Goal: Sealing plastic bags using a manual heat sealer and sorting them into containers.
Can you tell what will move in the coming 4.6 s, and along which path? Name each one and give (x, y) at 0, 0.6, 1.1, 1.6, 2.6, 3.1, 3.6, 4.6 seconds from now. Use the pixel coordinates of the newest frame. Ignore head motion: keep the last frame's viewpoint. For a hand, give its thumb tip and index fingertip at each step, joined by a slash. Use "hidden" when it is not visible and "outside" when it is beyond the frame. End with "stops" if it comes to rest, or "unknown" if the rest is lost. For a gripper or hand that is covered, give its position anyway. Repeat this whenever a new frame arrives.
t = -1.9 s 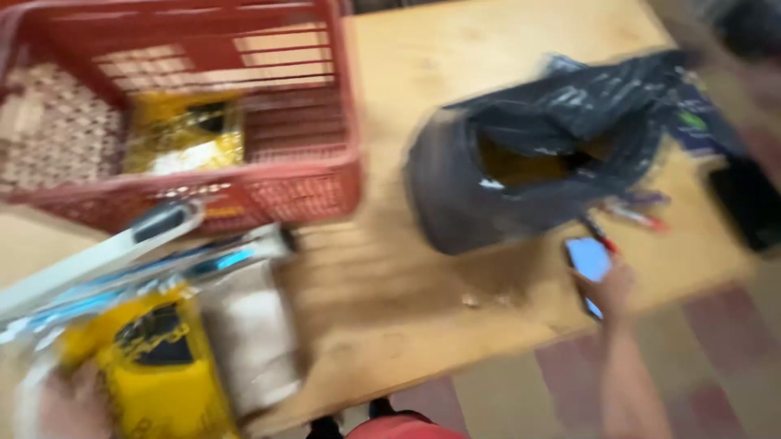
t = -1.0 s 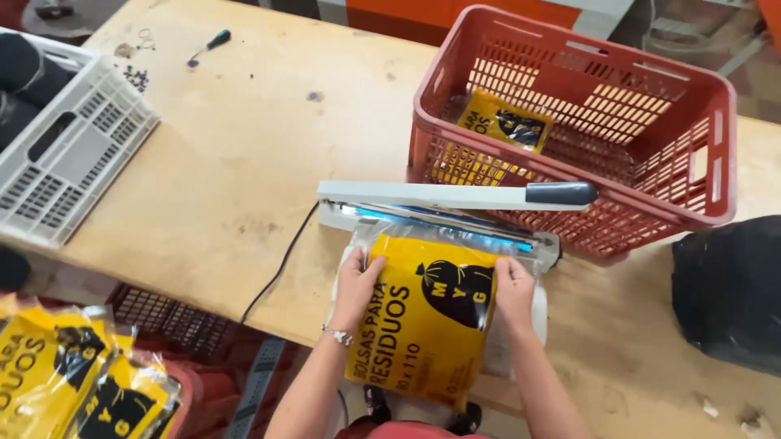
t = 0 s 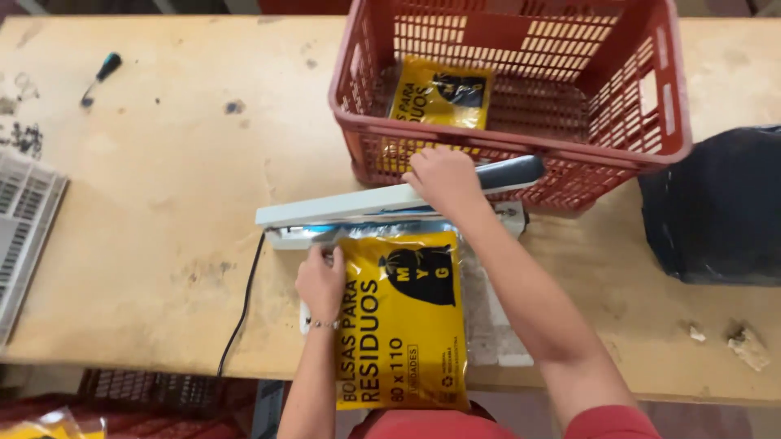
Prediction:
yellow packet of trash bags: (400, 320) (380, 316) (374, 308) (383, 308) (394, 312) (402, 318) (398, 313) (398, 306)
left hand: (338, 250)/(328, 255) (325, 254)/(323, 273) (322, 253)/(322, 269) (322, 252)/(323, 269) (323, 253)/(323, 271) (331, 255)/(330, 266) (330, 250)/(331, 256) (325, 236)/(325, 241)
right hand: (407, 173)/(422, 169) (410, 179)/(423, 201) (413, 179)/(409, 177) (415, 178)/(405, 181) (403, 182)/(416, 196) (401, 192)/(407, 192) (456, 235)/(460, 233) (454, 220)/(451, 213)

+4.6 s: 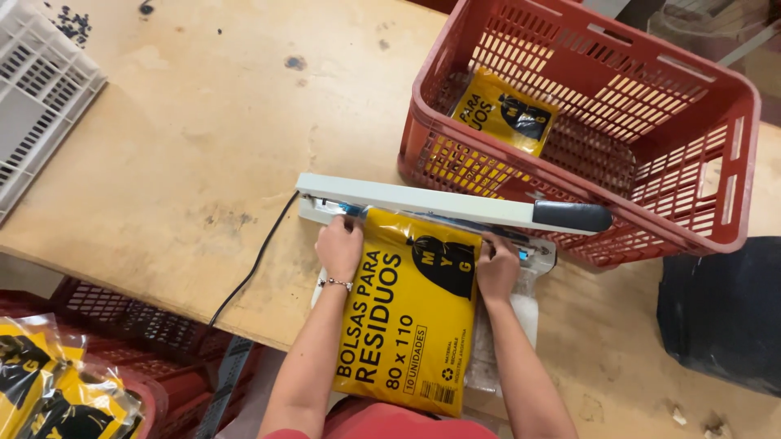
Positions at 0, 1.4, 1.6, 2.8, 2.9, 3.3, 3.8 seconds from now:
yellow packet of trash bags: (409, 310) (406, 311) (403, 315) (374, 318) (377, 316) (393, 315) (400, 312)
left hand: (358, 220)/(355, 226) (373, 275)/(354, 278) (360, 295)/(343, 307) (366, 291)/(336, 292) (371, 290)/(341, 289) (372, 291)/(346, 293) (371, 298)/(344, 295)
right hand: (487, 243)/(485, 235) (448, 195)/(452, 207) (448, 195)/(451, 206) (446, 194)/(442, 195) (445, 194)/(445, 199) (447, 194)/(450, 207) (446, 193)/(453, 211)

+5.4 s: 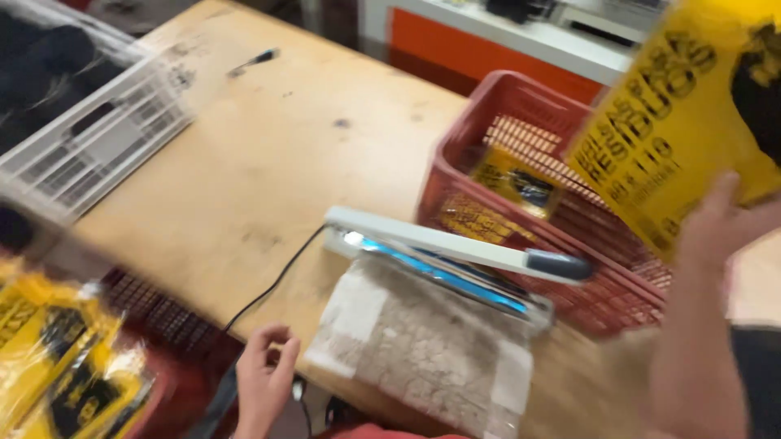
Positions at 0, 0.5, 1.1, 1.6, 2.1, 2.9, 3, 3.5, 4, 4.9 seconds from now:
yellow packet of trash bags: (683, 122) hidden hidden (587, 221) stops
yellow packet of trash bags: hidden outside outside outside (297, 278) (421, 352) stops
left hand: (295, 340)/(291, 334) (93, 378)/(82, 371) (84, 327)/(64, 342) (34, 309)/(41, 325) (247, 334)/(250, 349) (394, 269)/(389, 269) (389, 263)/(385, 267) (392, 248)/(388, 255) (387, 255)/(387, 253) (385, 255)/(386, 253)

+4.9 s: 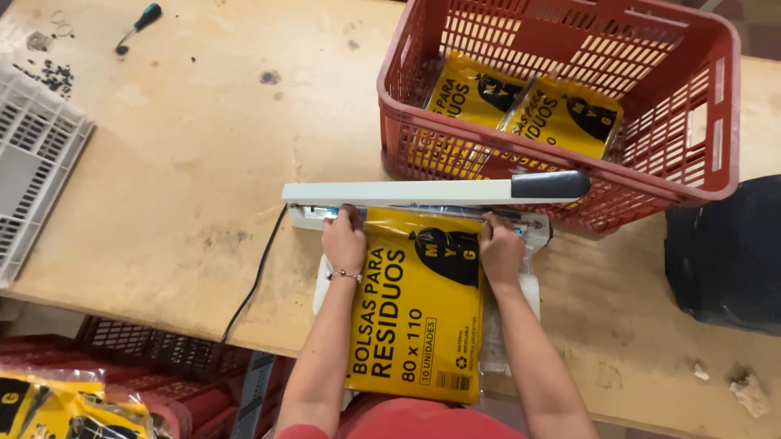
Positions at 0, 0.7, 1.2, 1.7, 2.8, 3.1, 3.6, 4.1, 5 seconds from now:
left hand: (356, 219)/(357, 217) (358, 217)/(359, 214) (359, 220)/(356, 221) (370, 243)/(350, 236) (381, 259)/(359, 264) (381, 260)/(359, 265) (386, 258)/(360, 263) (370, 276)/(364, 287) (351, 227)/(357, 232)
right hand: (485, 224)/(484, 215) (451, 185)/(450, 185) (436, 183)/(447, 193) (434, 182)/(449, 198) (431, 181)/(445, 198) (431, 182)/(445, 199) (440, 177)/(446, 187) (472, 280)/(495, 253) (475, 313)/(484, 286)

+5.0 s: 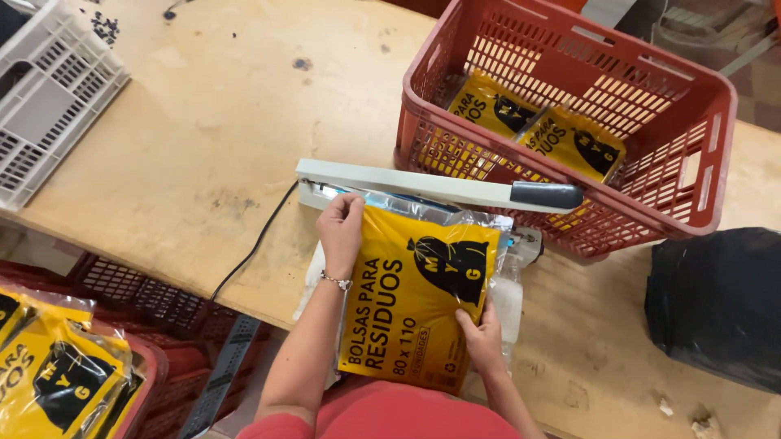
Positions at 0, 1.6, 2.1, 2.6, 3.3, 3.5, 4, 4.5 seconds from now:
yellow packet of trash bags: (417, 296) (488, 94) stops
yellow packet of trash bags: hidden (25, 410) (27, 368) (148, 293) (396, 302) (398, 301) (404, 291) (407, 288)
left hand: (359, 202)/(364, 207) (30, 340)/(29, 330) (6, 348)/(3, 331) (86, 415)/(48, 387) (367, 211)/(366, 214) (368, 198)/(364, 202) (362, 195)/(356, 195) (363, 192)/(366, 192)
right hand: (460, 308)/(472, 286) (509, 198)/(507, 196) (411, 300)/(407, 296) (299, 325)/(317, 247) (461, 259)/(470, 257) (473, 240)/(475, 239) (479, 227)/(483, 229) (477, 223)/(471, 217)

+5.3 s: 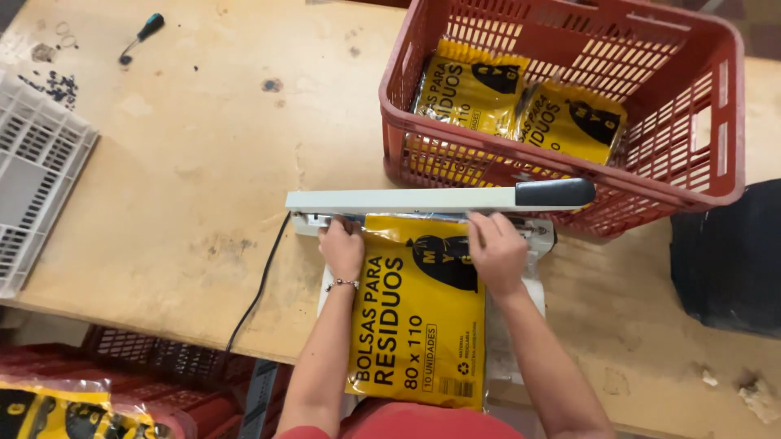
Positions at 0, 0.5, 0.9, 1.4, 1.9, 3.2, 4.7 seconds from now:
white heat sealer with lever arm: (430, 207) (421, 220) (419, 218) (419, 217) (421, 217) (429, 222) (376, 230)
left hand: (358, 224)/(350, 231) (354, 227)/(348, 235) (372, 268)/(352, 256) (382, 265)/(354, 256) (387, 267)/(354, 257) (387, 269)/(368, 265) (147, 399)/(105, 400)
right hand: (468, 222)/(467, 219) (432, 187)/(443, 194) (428, 188)/(443, 194) (430, 188)/(444, 197) (432, 188)/(446, 197) (448, 203)/(450, 201) (438, 215)/(436, 206)

